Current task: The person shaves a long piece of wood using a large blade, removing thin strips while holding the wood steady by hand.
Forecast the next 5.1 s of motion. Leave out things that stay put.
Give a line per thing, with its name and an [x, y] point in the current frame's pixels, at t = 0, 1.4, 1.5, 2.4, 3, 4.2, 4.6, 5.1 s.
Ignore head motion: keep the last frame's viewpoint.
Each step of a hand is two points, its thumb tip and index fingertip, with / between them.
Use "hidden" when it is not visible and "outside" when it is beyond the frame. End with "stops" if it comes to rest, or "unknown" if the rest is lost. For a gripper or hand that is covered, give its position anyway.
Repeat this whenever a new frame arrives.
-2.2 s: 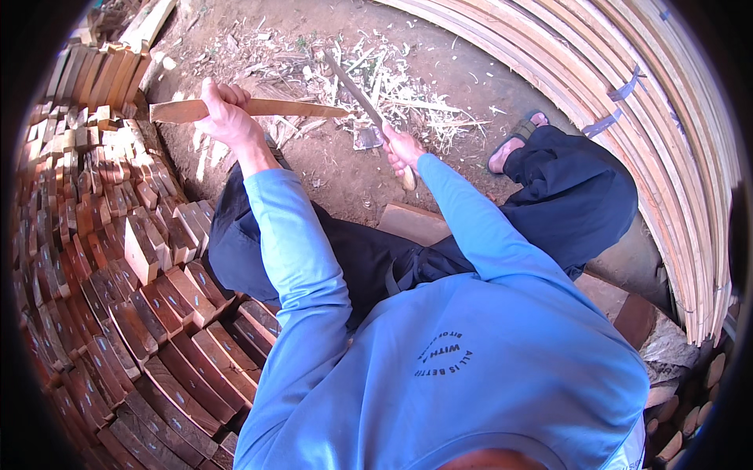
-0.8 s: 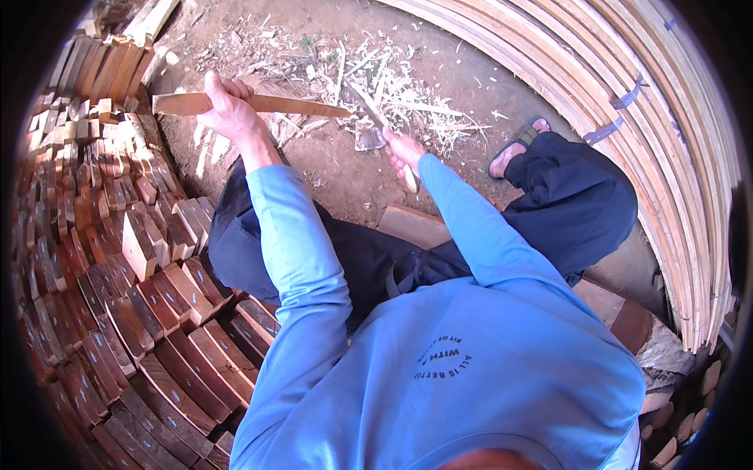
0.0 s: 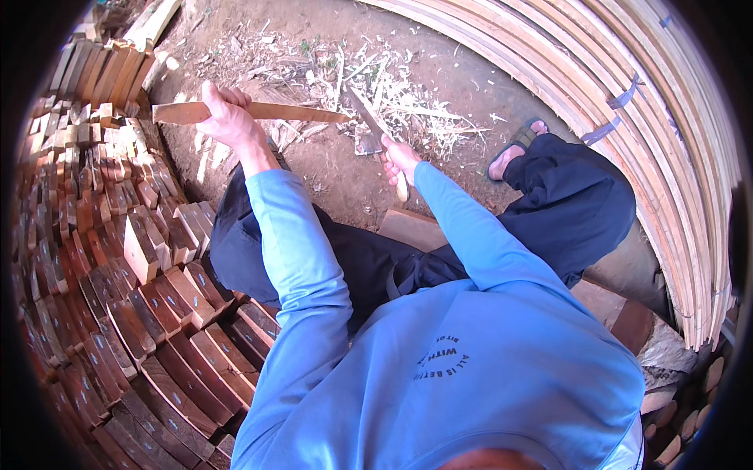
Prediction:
large knife with wooden handle: [374, 129] [374, 143] [376, 141] [370, 125] [371, 136] [377, 104] [376, 122] [376, 131]
left hand: [207, 78]/[223, 100] [209, 82]/[222, 104] [206, 85]/[220, 105] [208, 83]/[221, 104] [206, 84]/[220, 102] [197, 87]/[219, 102] [198, 88]/[222, 104] [195, 93]/[214, 104]

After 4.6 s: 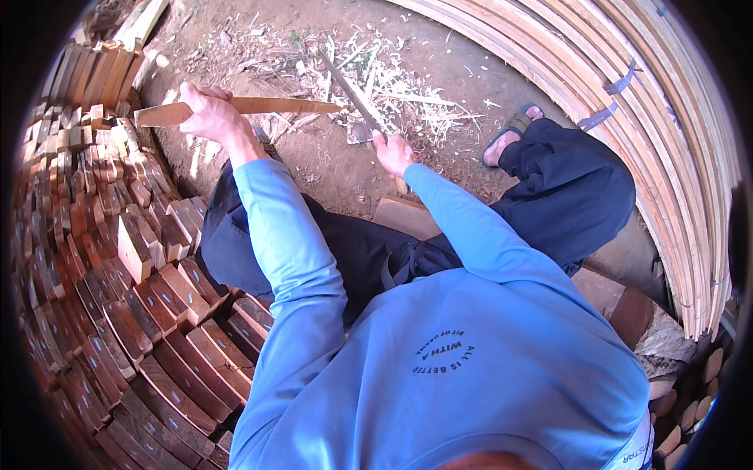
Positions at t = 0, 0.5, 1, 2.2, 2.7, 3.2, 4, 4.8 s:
large knife with wooden handle: [366, 114] [367, 123] [370, 105] [366, 111] [375, 116] [369, 133] [362, 127] [371, 119]
right hand: [373, 138]/[385, 159] [376, 129]/[387, 157] [378, 116]/[385, 143] [376, 124]/[387, 151] [377, 133]/[390, 147] [375, 141]/[389, 160] [373, 137]/[390, 160] [374, 133]/[387, 157]

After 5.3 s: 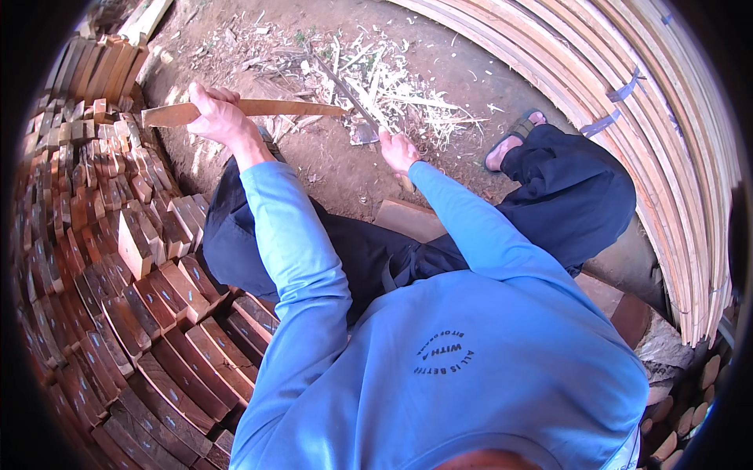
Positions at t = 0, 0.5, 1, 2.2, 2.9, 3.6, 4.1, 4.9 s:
long tapered wooden piece: [248, 107] [248, 105] [247, 109] [249, 108] [244, 106] [275, 94] [275, 104] [174, 110]
large knife with wooden handle: [366, 115] [374, 133] [370, 116] [374, 109] [393, 104] [410, 105] [409, 109] [406, 112]
left hand: [194, 86]/[217, 102] [192, 83]/[218, 100] [194, 89]/[219, 105] [198, 86]/[219, 103] [192, 82]/[204, 102] [238, 55]/[239, 92] [219, 68]/[233, 102] [95, 67]/[108, 129]
right hand: [381, 132]/[390, 159] [384, 134]/[395, 153] [381, 129]/[390, 157] [386, 130]/[390, 155] [399, 113]/[401, 138] [415, 112]/[413, 135] [413, 114]/[412, 137] [412, 107]/[409, 131]

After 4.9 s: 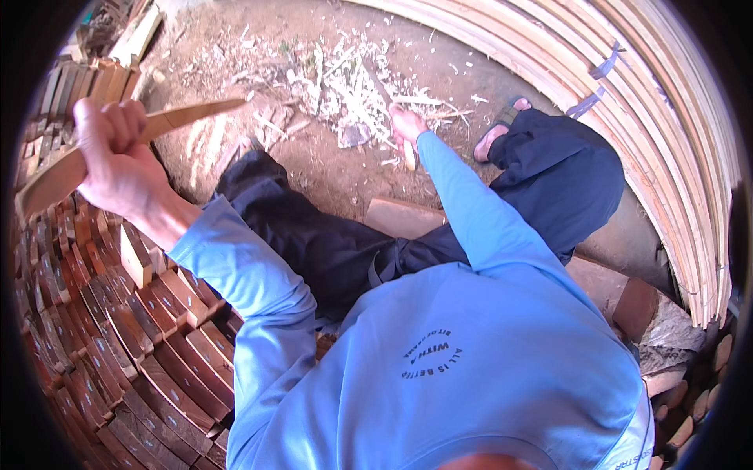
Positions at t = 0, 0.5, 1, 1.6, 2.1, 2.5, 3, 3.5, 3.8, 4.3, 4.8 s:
long tapered wooden piece: [151, 126] [215, 89] [215, 94] [237, 65] [233, 80] [237, 95] [248, 85] [248, 90] [245, 89] [248, 91] [250, 86]
large knife with wooden handle: [387, 102] [398, 94] [376, 104] [378, 99] [364, 90] [362, 98] [367, 86] [365, 111] [361, 99] [369, 112] [375, 114]
left hand: [80, 99]/[97, 149] [139, 78]/[155, 101] [147, 88]/[164, 95] [163, 62]/[187, 44] [172, 64]/[190, 84] [161, 88]/[184, 107] [171, 73]/[195, 101] [204, 67]/[203, 98] [208, 74]/[203, 102] [211, 76]/[204, 101] [219, 72]/[209, 97]
right hand: [393, 97]/[393, 121] [402, 100]/[402, 125] [380, 110]/[389, 134] [381, 105]/[391, 126] [377, 100]/[386, 128] [373, 107]/[384, 133] [380, 101]/[388, 128] [372, 113]/[384, 136] [369, 109]/[381, 124] [375, 112]/[389, 125] [383, 119]/[398, 133]

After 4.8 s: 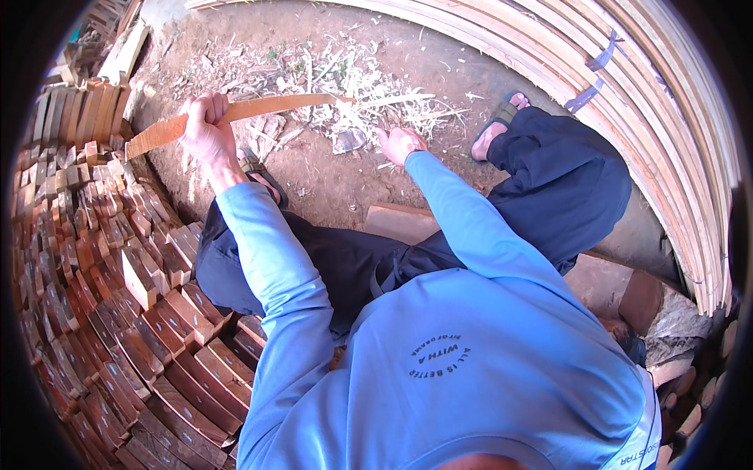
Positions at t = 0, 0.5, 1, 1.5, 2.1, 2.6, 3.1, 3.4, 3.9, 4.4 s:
large knife with wooden handle: [369, 127] [369, 123] [366, 114] [362, 101] [363, 99] [365, 104] [366, 114] [365, 128] [357, 139] [357, 141]
left hand: [206, 98]/[198, 125] [208, 99]/[200, 125] [205, 98]/[199, 126] [202, 94]/[197, 123] [208, 94]/[201, 120] [208, 96]/[201, 120] [213, 92]/[207, 115] [225, 90]/[223, 106] [226, 78]/[222, 100] [202, 66]/[198, 95]
right hand: [378, 132]/[394, 145] [377, 129]/[393, 138] [372, 123]/[386, 146] [368, 110]/[378, 134] [365, 109]/[370, 133] [369, 121]/[378, 146] [372, 130]/[383, 157] [374, 133]/[391, 158] [370, 141]/[394, 166] [372, 144]/[394, 167]

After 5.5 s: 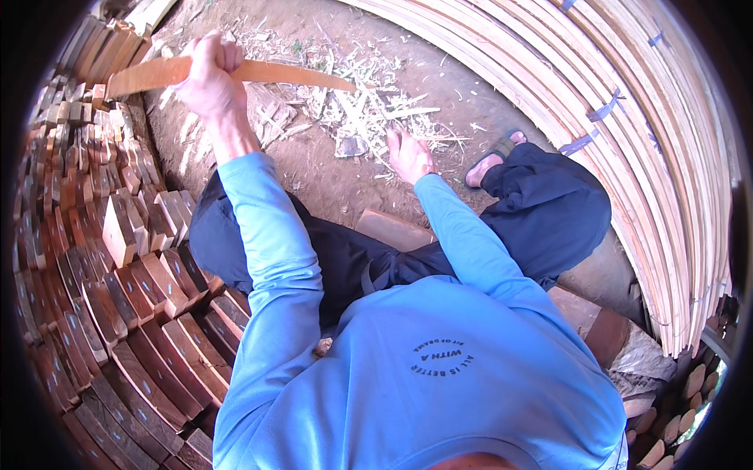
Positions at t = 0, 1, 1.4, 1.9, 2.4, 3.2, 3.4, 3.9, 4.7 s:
long tapered wooden piece: [235, 70] [239, 94] [229, 104] [238, 90] [279, 58] [296, 86] [299, 83] [282, 92] [285, 93]
large knife with wooden handle: [386, 127] [376, 144] [385, 109] [404, 114] [407, 119] [402, 126] [400, 124] [396, 128] [386, 132]
left hand: [212, 34]/[205, 67] [184, 62]/[182, 89] [149, 92]/[153, 126] [149, 93]/[193, 86] [225, 42]/[233, 38] [262, 55]/[277, 65] [268, 52]/[282, 62] [251, 59]/[262, 79] [250, 67]/[259, 80]
right hand: [391, 129]/[401, 146] [383, 143]/[393, 159] [395, 121]/[393, 146] [406, 126]/[406, 148] [406, 130]/[407, 152] [398, 135]/[404, 159] [397, 134]/[401, 161] [393, 140]/[401, 164] [387, 143]/[397, 167]

